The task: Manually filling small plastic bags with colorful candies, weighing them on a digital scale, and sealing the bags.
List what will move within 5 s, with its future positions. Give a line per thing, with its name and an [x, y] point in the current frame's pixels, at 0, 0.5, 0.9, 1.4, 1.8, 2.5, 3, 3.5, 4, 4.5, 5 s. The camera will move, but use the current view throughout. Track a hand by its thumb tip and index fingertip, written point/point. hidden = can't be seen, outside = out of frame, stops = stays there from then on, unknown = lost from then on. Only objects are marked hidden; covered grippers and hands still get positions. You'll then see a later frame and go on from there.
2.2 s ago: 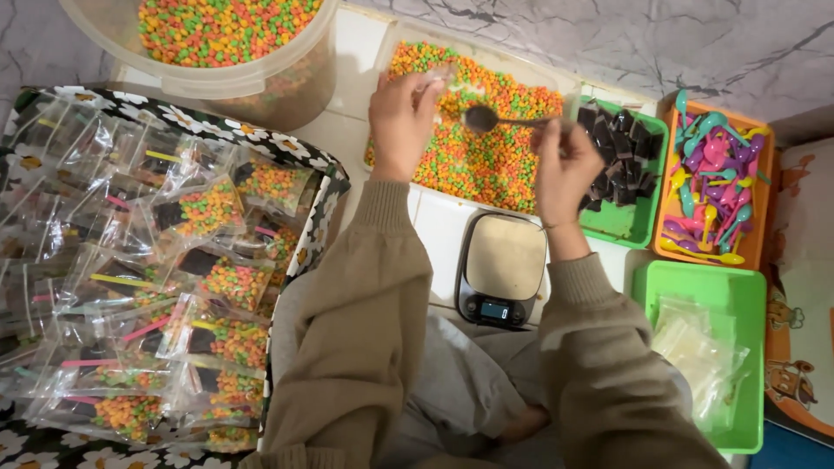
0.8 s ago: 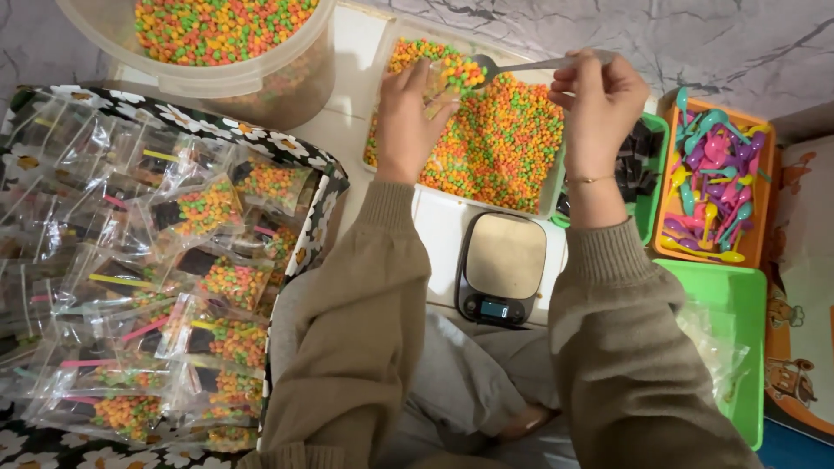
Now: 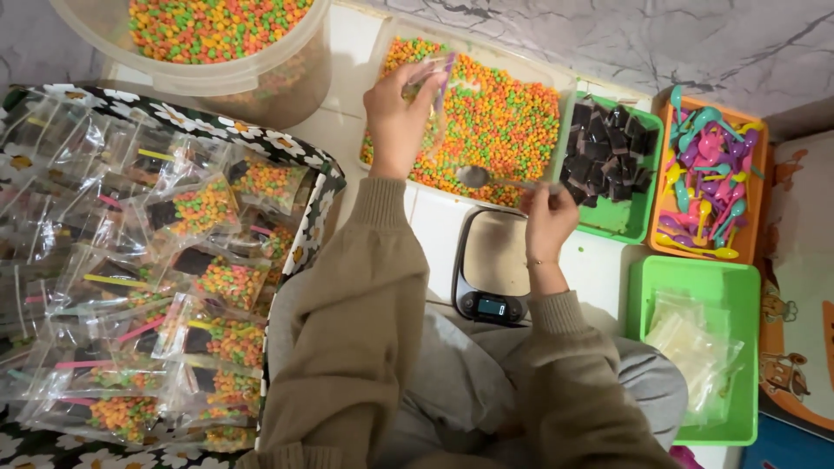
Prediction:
metal spoon: [495, 181] [480, 181] [480, 181] [480, 181] [480, 181] [480, 181] [469, 176] [467, 161] [476, 145] [498, 72] [498, 129]
clear plastic bag with purple spoon: [431, 89] [465, 107] [480, 100] [495, 105] [505, 111] [508, 108] [446, 84] [419, 70] [422, 75] [433, 88] [432, 83]
left hand: [440, 79]/[428, 65] [485, 108]/[478, 69] [505, 141]/[467, 66] [509, 133]/[474, 76] [511, 144]/[483, 81] [517, 148]/[517, 65] [470, 109]/[439, 51] [442, 84]/[396, 40] [444, 92]/[396, 47] [447, 110]/[411, 58] [449, 92]/[418, 60]
right hand: [542, 188]/[535, 188] [469, 122]/[486, 85] [501, 111]/[507, 103] [513, 121]/[519, 97] [525, 108]/[540, 100] [499, 127]/[509, 128] [499, 184]/[499, 174] [499, 167]/[498, 164] [513, 149]/[510, 149] [550, 71]/[555, 68] [531, 133]/[531, 136]

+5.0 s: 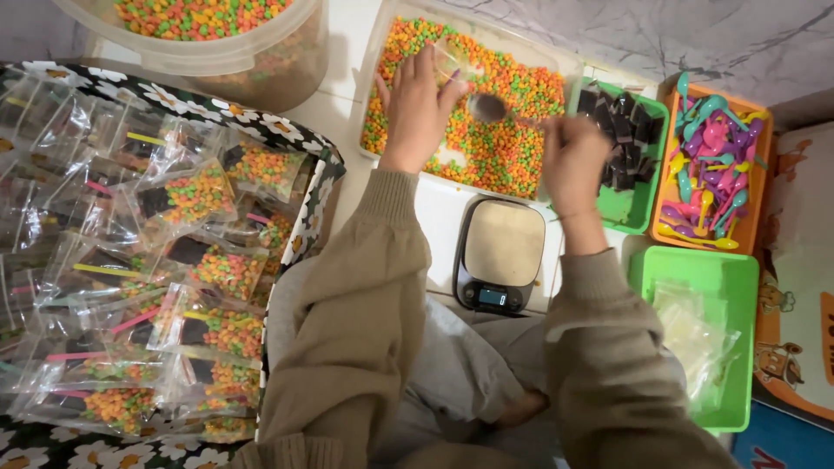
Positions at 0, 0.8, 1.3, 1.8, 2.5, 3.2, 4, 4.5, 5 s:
metal spoon: [512, 117] [469, 161] stops
clear plastic bag with purple spoon: [447, 68] [489, 98] [502, 249] [514, 259] [514, 259] [515, 258] [589, 173] [571, 135] [569, 142]
small dark chocolate sachet: hidden hidden hidden hidden hidden hidden hidden [605, 111] [644, 115]
left hand: [465, 78]/[434, 43] [502, 151]/[462, 27] [484, 102]/[428, 29] [489, 117]/[442, 48] [491, 128]/[454, 56] [526, 179]/[514, 103] [602, 199]/[599, 135] [593, 161]/[580, 111] [578, 170]/[579, 109]
right hand: [550, 124]/[549, 127] [514, 117]/[519, 113] [550, 258]/[551, 251] [583, 264]/[607, 248] [614, 272]/[612, 265] [564, 259]/[562, 256] [670, 167]/[675, 160] [588, 145]/[594, 126] [659, 123]/[670, 120]

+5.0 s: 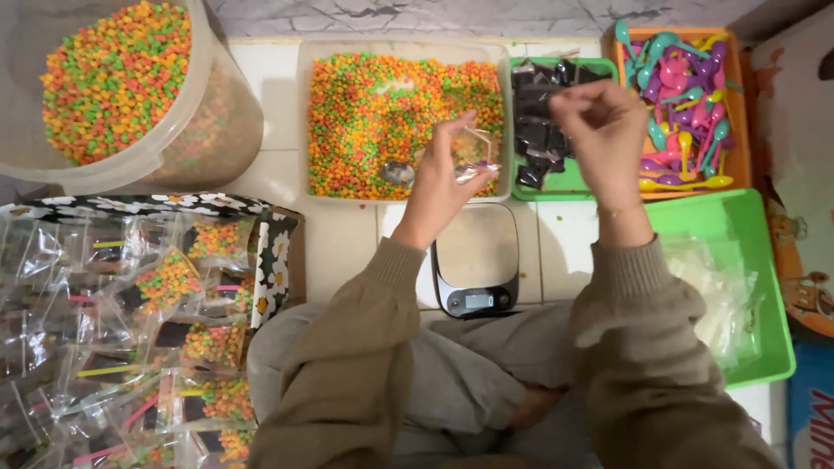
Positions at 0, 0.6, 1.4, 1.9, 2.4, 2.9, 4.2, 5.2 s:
clear plastic bag with purple spoon: [473, 152] [481, 169] [485, 180] [491, 203] [487, 202] [500, 201] [500, 192] [205, 190]
small dark chocolate sachet: [537, 102] [484, 168] [480, 190] [491, 211] [502, 199] [513, 197] [505, 195] [174, 178]
left hand: [493, 176]/[467, 119] [508, 197]/[481, 115] [493, 160]/[492, 155] [507, 176]/[505, 166] [507, 183]/[502, 170] [516, 179]/[519, 167] [510, 172]/[512, 162] [186, 131]/[174, 122]
right hand: [556, 105]/[565, 99] [483, 162]/[482, 154] [500, 188]/[497, 194] [497, 207]/[488, 206] [529, 194]/[527, 188] [533, 187]/[539, 179] [521, 181]/[527, 180] [594, 225]/[594, 219]

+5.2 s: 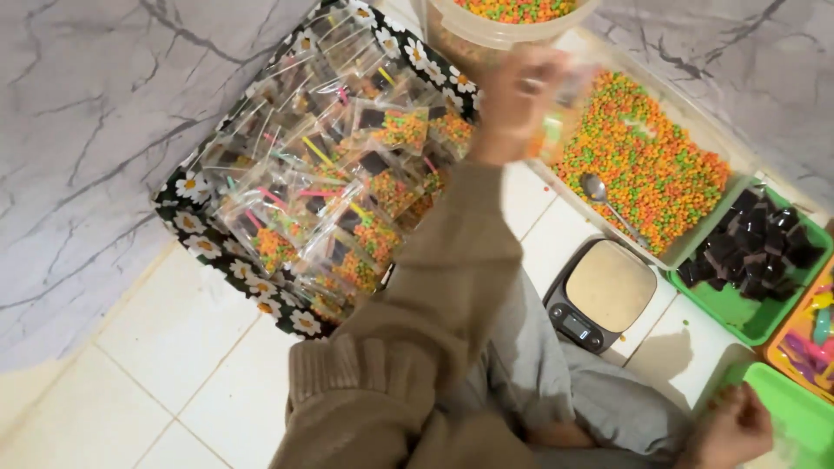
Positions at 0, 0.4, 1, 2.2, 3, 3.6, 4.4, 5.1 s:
clear plastic bag with purple spoon: [560, 111] [423, 149] [396, 128] stops
small dark chocolate sachet: [569, 89] [379, 121] [370, 116] stops
clear plastic bag: hidden hidden hidden outside [791, 351] [735, 319] [757, 303] [729, 302]
left hand: [568, 69]/[564, 59] [415, 132]/[410, 128] [511, 156]/[490, 120] [556, 242]/[546, 221] [713, 316]/[750, 314] [725, 310]/[728, 310] [716, 306]/[742, 300] [734, 314]/[767, 299]
right hand: [739, 391]/[741, 386] [708, 370]/[711, 361] [709, 367]/[715, 355] outside [827, 370]/outside [783, 314]/[782, 307] [723, 314]/[731, 321] [717, 322]/[731, 320]

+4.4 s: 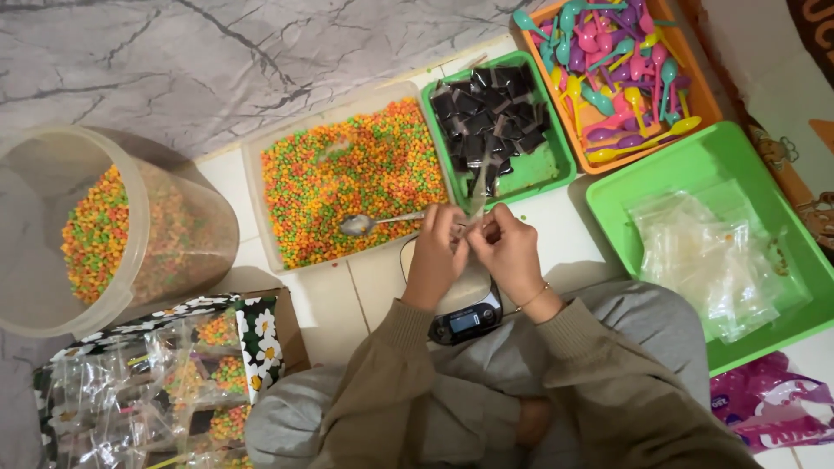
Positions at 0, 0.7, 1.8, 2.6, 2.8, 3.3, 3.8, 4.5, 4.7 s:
clear plastic bag: [477, 202] [467, 221] [502, 199] [511, 202] [511, 203] [509, 205] [495, 200] [277, 222] [261, 222]
small yellow plastic spoon: [618, 151] [618, 151] hidden [575, 151] [553, 189] [519, 206] [488, 206] [282, 227] [267, 229]
left hand: [464, 235]/[464, 218] [470, 235]/[469, 204] [538, 234]/[496, 167] [545, 229]/[506, 172] [546, 230]/[506, 173] [538, 233]/[507, 171] [525, 225]/[493, 166] [301, 224]/[269, 199] [285, 230]/[253, 201]
right hand: [477, 229]/[484, 229] [490, 227]/[489, 220] [588, 127]/[592, 119] [616, 142]/[620, 132] [573, 180]/[579, 171] [523, 198]/[521, 195] [506, 194]/[505, 194] [405, 210]/[404, 208] [402, 218]/[412, 206]

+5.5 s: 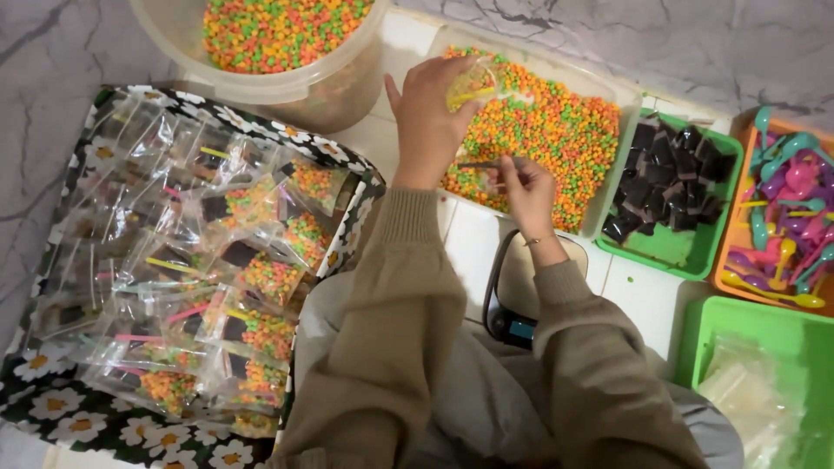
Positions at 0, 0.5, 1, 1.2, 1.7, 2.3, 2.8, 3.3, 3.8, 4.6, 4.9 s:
metal spoon: [469, 164] [539, 142] [573, 88] [571, 86] [544, 126] [503, 147] [600, 96] [584, 81] [531, 174] [593, 128] [603, 82]
clear plastic bag: [470, 85] [471, 92] [489, 103] [493, 99] [486, 85] [472, 69] [493, 101] [499, 104] [502, 93] [489, 91] [504, 103]
small yellow plastic spoon: [473, 95] [473, 106] [486, 117] [490, 112] [477, 93] [471, 70] [491, 109] [495, 111] [503, 97] [485, 91] [499, 105]
left hand: [478, 109]/[474, 64] [475, 117]/[474, 76] [493, 129]/[487, 83] [504, 131]/[491, 77] [504, 97]/[492, 73] [498, 84]/[461, 47] [506, 124]/[488, 82] [516, 131]/[497, 80] [507, 104]/[503, 92] [504, 115]/[481, 71] [517, 131]/[502, 84]
right hand: [504, 161]/[495, 163] [603, 137]/[590, 139] [656, 70]/[635, 78] [634, 70]/[619, 80] [576, 129]/[564, 135] [554, 147]/[543, 148] [683, 88]/[679, 108] [652, 71]/[628, 79] [567, 172]/[557, 175] [665, 141]/[648, 145] [684, 78]/[662, 80]

